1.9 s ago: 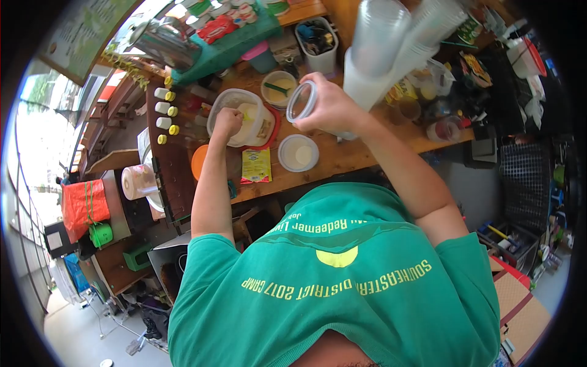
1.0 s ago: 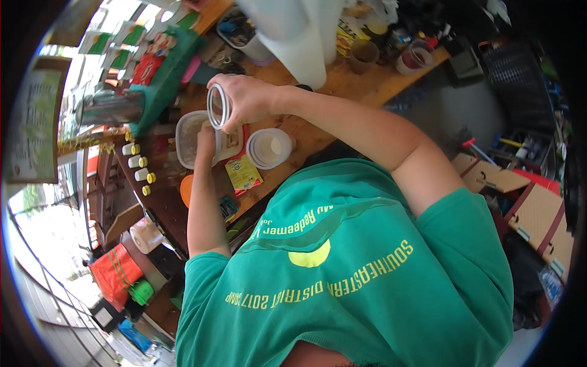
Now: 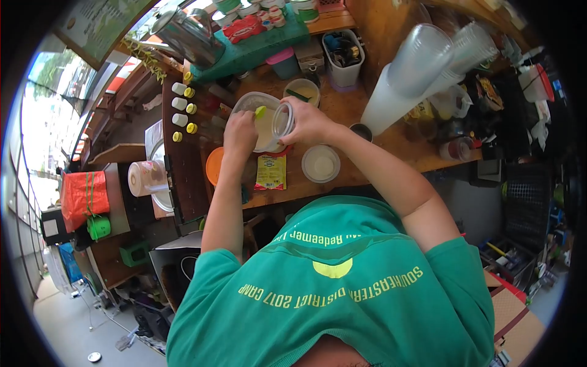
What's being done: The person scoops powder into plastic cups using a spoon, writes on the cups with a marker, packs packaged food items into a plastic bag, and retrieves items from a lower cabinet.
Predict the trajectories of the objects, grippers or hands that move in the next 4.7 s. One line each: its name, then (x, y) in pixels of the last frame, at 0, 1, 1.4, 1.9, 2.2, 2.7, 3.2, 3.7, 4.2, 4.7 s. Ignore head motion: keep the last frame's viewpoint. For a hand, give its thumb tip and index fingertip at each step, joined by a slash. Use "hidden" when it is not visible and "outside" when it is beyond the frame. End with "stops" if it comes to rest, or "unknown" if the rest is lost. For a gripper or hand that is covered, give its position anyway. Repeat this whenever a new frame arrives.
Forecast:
lime green plastic scoop: (260, 113) (281, 125) (314, 122) (282, 124) (304, 132) (266, 113) (262, 114) (262, 116) (263, 117) (255, 112)
clear plastic cup: (293, 124) (287, 124) (318, 155) (318, 153) (315, 162) (321, 164) stops
clear plastic cup: (300, 126) (290, 131) (338, 167) (394, 174) (415, 194) (386, 157) (298, 120) (287, 122) (294, 122) (287, 115)
left hand: (253, 121)/(256, 116) (265, 133)/(268, 123) (342, 160)/(308, 154) (344, 164)/(305, 165) (340, 163)/(302, 161) (261, 119)/(260, 119) (254, 121)/(258, 126) (259, 121)/(258, 122) (254, 120)/(258, 124) (250, 128)/(250, 117)
right hand: (281, 142)/(282, 105) (279, 146)/(278, 104) (327, 183)/(315, 140) (383, 189)/(374, 149) (410, 207)/(395, 185) (376, 176)/(375, 140) (289, 137)/(295, 106) (278, 140)/(282, 110) (286, 140)/(293, 111) (282, 138)/(281, 101)

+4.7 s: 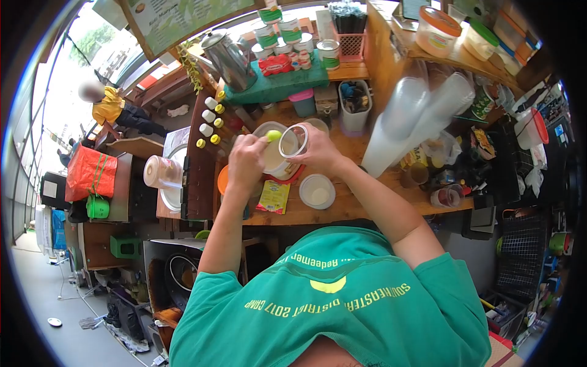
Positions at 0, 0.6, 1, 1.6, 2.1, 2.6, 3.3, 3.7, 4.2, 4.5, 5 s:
lime green plastic scoop: (271, 137) (273, 159) (273, 159) (273, 159) (273, 159) (273, 159) (273, 159) (273, 159) hidden hidden hidden
clear plastic cup: (297, 143) (396, 193) stops
clear plastic cup: hidden hidden hidden hidden (457, 82) (470, 94) (520, 108) (483, 218) (401, 245) (390, 217) (320, 142)
short stack of clear plastic cups: (406, 106) (406, 106) (406, 106) (407, 101) (410, 47) (396, 74) (406, 49) (407, 106) stops
left hand: (265, 147)/(267, 139) (414, 123)/(400, 78) (428, 111)/(403, 65) (436, 106)/(419, 55) (450, 49)/outside (415, 57)/(355, 12) (455, 52)/(422, 10) (302, 92)/(287, 82) (272, 158)/(270, 153) (274, 157)/(273, 153) (282, 153)/(282, 154)
right hand: (289, 161)/(295, 131) (383, 207)/(393, 179) (387, 201)/(401, 176) (415, 219)/(424, 211) (435, 121)/(422, 123) (486, 115)/(474, 120) (537, 148)/(534, 145) (523, 198)/(510, 199) (409, 269)/(374, 212) (391, 247)/(374, 179) (317, 161)/(322, 115)

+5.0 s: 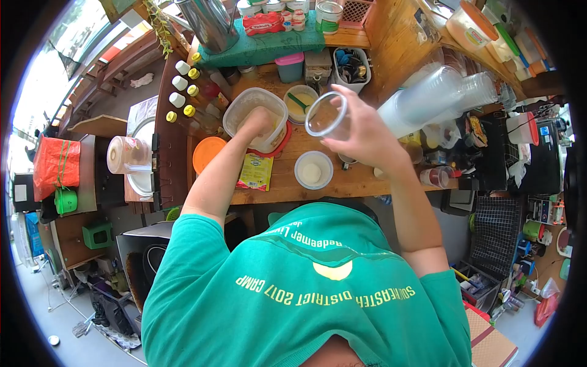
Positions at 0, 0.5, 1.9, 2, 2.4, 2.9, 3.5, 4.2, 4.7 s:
lime green plastic scoop: hidden (261, 108) (269, 108) (259, 102) (267, 123) stops
clear plastic cup: (334, 119) (291, 118) (283, 109) (297, 106) (413, 171) (410, 164) (399, 167) stops
white permanent marker: hidden hidden hidden hidden hidden hidden (484, 184) (483, 180) (484, 228)
left hand: (265, 124)/(265, 124) (250, 114)/(253, 117) (256, 117)/(258, 112) (250, 114)/(250, 108) (267, 117)/(261, 109) (329, 118)/(324, 108) (406, 230)/(412, 223) (432, 241)/(430, 240) (488, 222)/(485, 221)
right hand: (328, 141)/(337, 87) (287, 135)/(285, 97) (281, 128)/(284, 92) (293, 127)/(302, 87) (400, 186)/(425, 154) (402, 174)/(425, 156) (432, 193)/(447, 170) (489, 169)/(488, 168) (494, 222)/(490, 220)

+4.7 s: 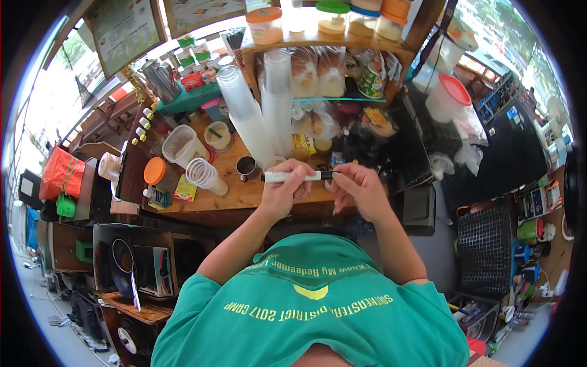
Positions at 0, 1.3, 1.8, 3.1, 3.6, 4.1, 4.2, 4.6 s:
clear plastic cup: (276, 174) (276, 174) (276, 174) (235, 228) (237, 230) (233, 228) (233, 227) (234, 223)
clear plastic cup: (278, 169) (278, 169) (278, 169) (234, 216) (236, 220) (233, 217) stops
white permanent marker: (293, 176) (173, 202) (181, 205) (162, 210) (171, 220) (167, 218) (169, 224) (169, 216)
black marker cap: (327, 175) hidden (308, 29) hidden hidden hidden hidden hidden
left hand: (300, 169)/(311, 175) (172, 190)/(176, 196) (180, 194)/(189, 195) (198, 191)/(195, 196) (210, 198)/(202, 203) (209, 197)/(200, 201) (211, 198)/(201, 202) (210, 190)/(202, 194)
right hand: (335, 176)/(332, 178) (313, 35)/(320, 40) (273, 184)/(291, 167) (248, 198)/(221, 173) (251, 199)/(221, 176) (251, 199)/(219, 174) (250, 197)/(219, 173) (249, 191)/(221, 171)

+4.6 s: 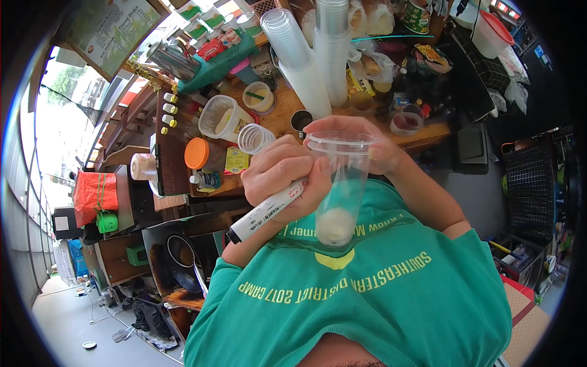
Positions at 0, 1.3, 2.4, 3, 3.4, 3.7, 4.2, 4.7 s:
clear plastic cup: (339, 191) (352, 176) (360, 173) (364, 181) (382, 166) (393, 144) (368, 172) hidden
clear plastic cup: (340, 179) (354, 163) (362, 160) (367, 168) (386, 155) (394, 134) (362, 160) (351, 171)
white permanent marker: (271, 208) (278, 192) (292, 186) (301, 193) (294, 193) (297, 200) (328, 155) (308, 166)
left hand: (323, 157)/(312, 165) (332, 148)/(324, 156) (352, 149)/(341, 154) (362, 158)/(352, 162) (353, 196)/(326, 161) (347, 201)/(332, 174) (357, 185)/(346, 135) (338, 210)/(321, 144)
right hand: (378, 150)/(308, 130) (395, 137)/(322, 114) (403, 136)/(329, 112) (407, 146)/(334, 117) (423, 133)/(358, 92) (424, 111)/(365, 84) (395, 149)/(340, 143) (371, 217)/(370, 222)

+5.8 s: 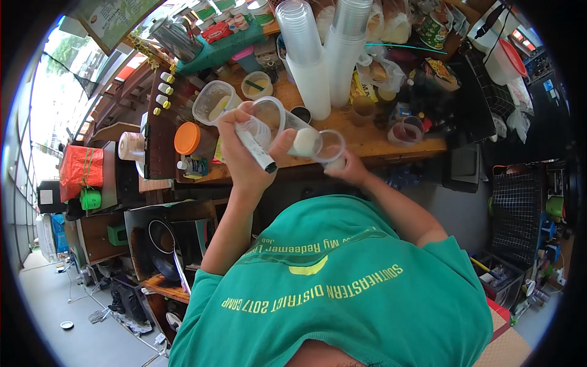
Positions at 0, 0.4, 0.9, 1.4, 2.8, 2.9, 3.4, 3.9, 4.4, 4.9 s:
clear plastic cup: (330, 150) (339, 129) hidden hidden hidden hidden hidden hidden hidden hidden
clear plastic cup: (284, 128) (272, 139) (337, 149) (353, 124) (354, 148) (354, 147) (354, 144) (356, 143) (357, 140) (360, 132)
white permanent marker: (254, 148) (242, 155) (312, 150) (202, 147) (245, 178) (241, 179) (257, 183) (245, 183) (247, 171) (254, 162)
left hand: (294, 135)/(250, 116) (277, 143)/(237, 129) (345, 173)/(317, 119) (172, 140)/(229, 86) (314, 109)/(301, 116) (320, 107)/(304, 119) (332, 104)/(314, 114) (327, 106)/(313, 117) (326, 100)/(310, 111) (336, 96)/(322, 103)
right hand: (327, 173)/(328, 149) (332, 146)/(344, 127) (344, 176)/(324, 120) (383, 118)/(315, 79) (378, 139)/(314, 99) (378, 138)/(315, 100) (373, 135)/(319, 94) (374, 131)/(320, 91) (381, 127)/(321, 94) (383, 117)/(325, 85)

